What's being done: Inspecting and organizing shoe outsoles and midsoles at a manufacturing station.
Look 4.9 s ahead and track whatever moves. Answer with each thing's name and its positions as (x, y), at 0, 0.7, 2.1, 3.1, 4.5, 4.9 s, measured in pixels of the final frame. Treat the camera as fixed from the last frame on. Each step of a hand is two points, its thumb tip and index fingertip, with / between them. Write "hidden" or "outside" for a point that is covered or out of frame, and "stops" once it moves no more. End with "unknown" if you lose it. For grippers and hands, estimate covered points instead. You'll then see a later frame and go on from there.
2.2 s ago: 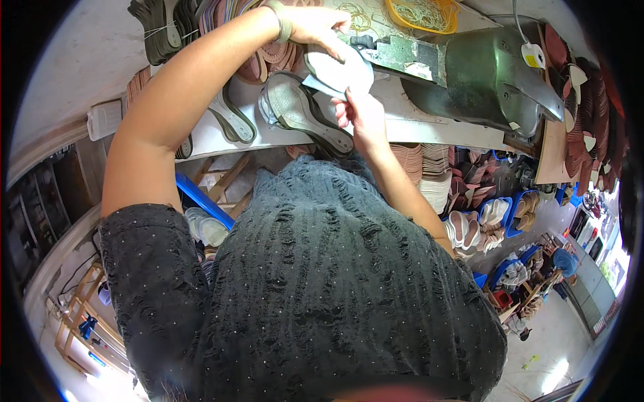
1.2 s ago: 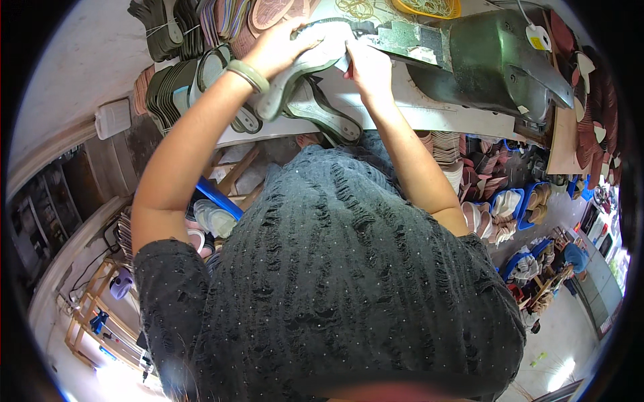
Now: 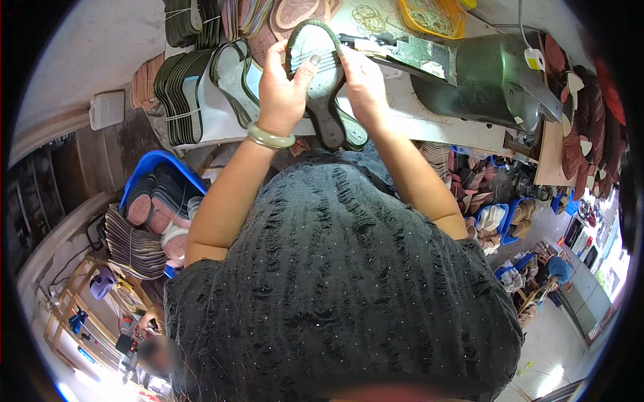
grey-green shoe outsole with dark rim: (319, 82) (242, 84) stops
grey-green shoe outsole with dark rim: (348, 125) (316, 99) (305, 80) (340, 84) (348, 67) (363, 69)
left hand: (316, 60)/(301, 44) (228, 55)/(208, 47) (259, 51)/(320, 58) (344, 72)/(344, 65) (350, 52)/(338, 31) (354, 50)/(331, 33)
right hand: (339, 58)/(333, 48) (337, 133)/(342, 98) (320, 124)/(305, 112) (367, 108)/(357, 116) (361, 67)/(353, 79) (363, 86)/(358, 85)

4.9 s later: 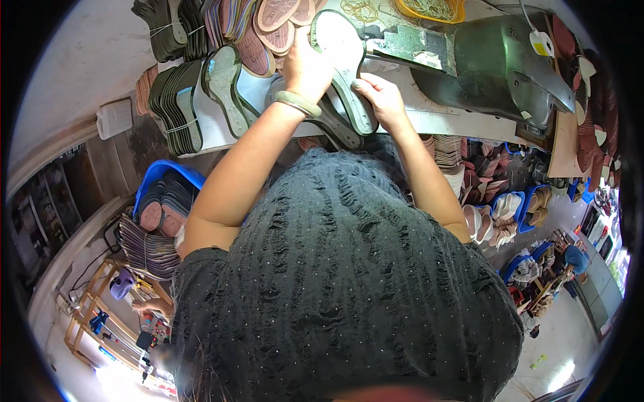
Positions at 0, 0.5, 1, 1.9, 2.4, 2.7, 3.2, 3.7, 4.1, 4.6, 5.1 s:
grey-green shoe outsole with dark rim: (344, 70) (299, 98) (294, 104) (224, 92) (212, 93) stops
grey-green shoe outsole with dark rim: (332, 122) (332, 122) (332, 122) (306, 104) (312, 103) (307, 91) (301, 69) (301, 75) (301, 82) (307, 75) (293, 77)
left hand: (339, 46)/(314, 31) (296, 67)/(287, 51) (293, 79)/(274, 63) (203, 61)/(185, 61) (245, 101)/(230, 90) (255, 85)/(277, 76) (272, 70)/(289, 59) (235, 56)/(302, 35) (235, 62)/(312, 42) (286, 61)/(303, 50) (290, 69)/(293, 50)
right hand: (354, 83)/(349, 81) (341, 52)/(313, 60) (324, 71)/(316, 58) (321, 128)/(331, 86) (327, 117)/(336, 77) (313, 111)/(321, 88) (315, 98)/(313, 78) (320, 104)/(323, 69) (318, 120)/(316, 80) (331, 110)/(332, 63) (356, 46)/(340, 40)

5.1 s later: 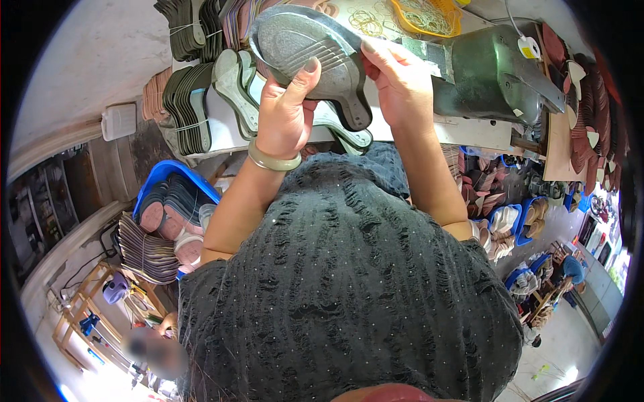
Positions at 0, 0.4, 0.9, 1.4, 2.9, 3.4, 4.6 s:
grey-green shoe outsole with dark rim: (320, 66) (322, 77) (339, 84) (353, 64) (350, 72) (268, 68) (223, 91)
grey-green shoe outsole with dark rim: (328, 119) (328, 119) (328, 119) (328, 119) (328, 119) (303, 112) (319, 68)
left hand: (314, 64)/(316, 49) (317, 63)/(325, 53) (340, 87)/(340, 69) (360, 56)/(366, 48) (345, 42)/(323, 36) (295, 72)/(252, 48) (272, 61)/(317, 53)
right hand: (369, 49)/(356, 45) (344, 82)/(347, 62) (370, 94)/(358, 87) (353, 81)/(342, 89) (351, 89)/(348, 88) (297, 111)/(296, 95) (320, 120)/(312, 104)

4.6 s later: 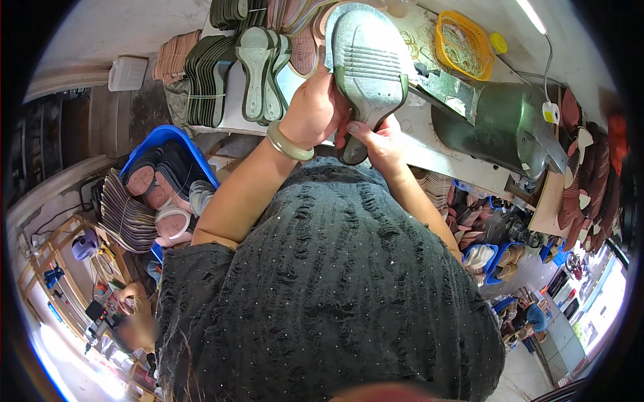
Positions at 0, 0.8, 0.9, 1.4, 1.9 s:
grey-green shoe outsole with dark rim: (369, 78) (390, 84) (383, 84) (387, 89) (386, 96)
left hand: (327, 56)/(369, 63) (345, 70)/(363, 79) (347, 73)/(366, 76) (356, 73)/(364, 65) (356, 71)/(370, 68)
right hand: (352, 127)/(347, 109) (365, 131)/(367, 111) (364, 135)/(367, 104) (397, 84)/(389, 70) (388, 94)/(390, 72)

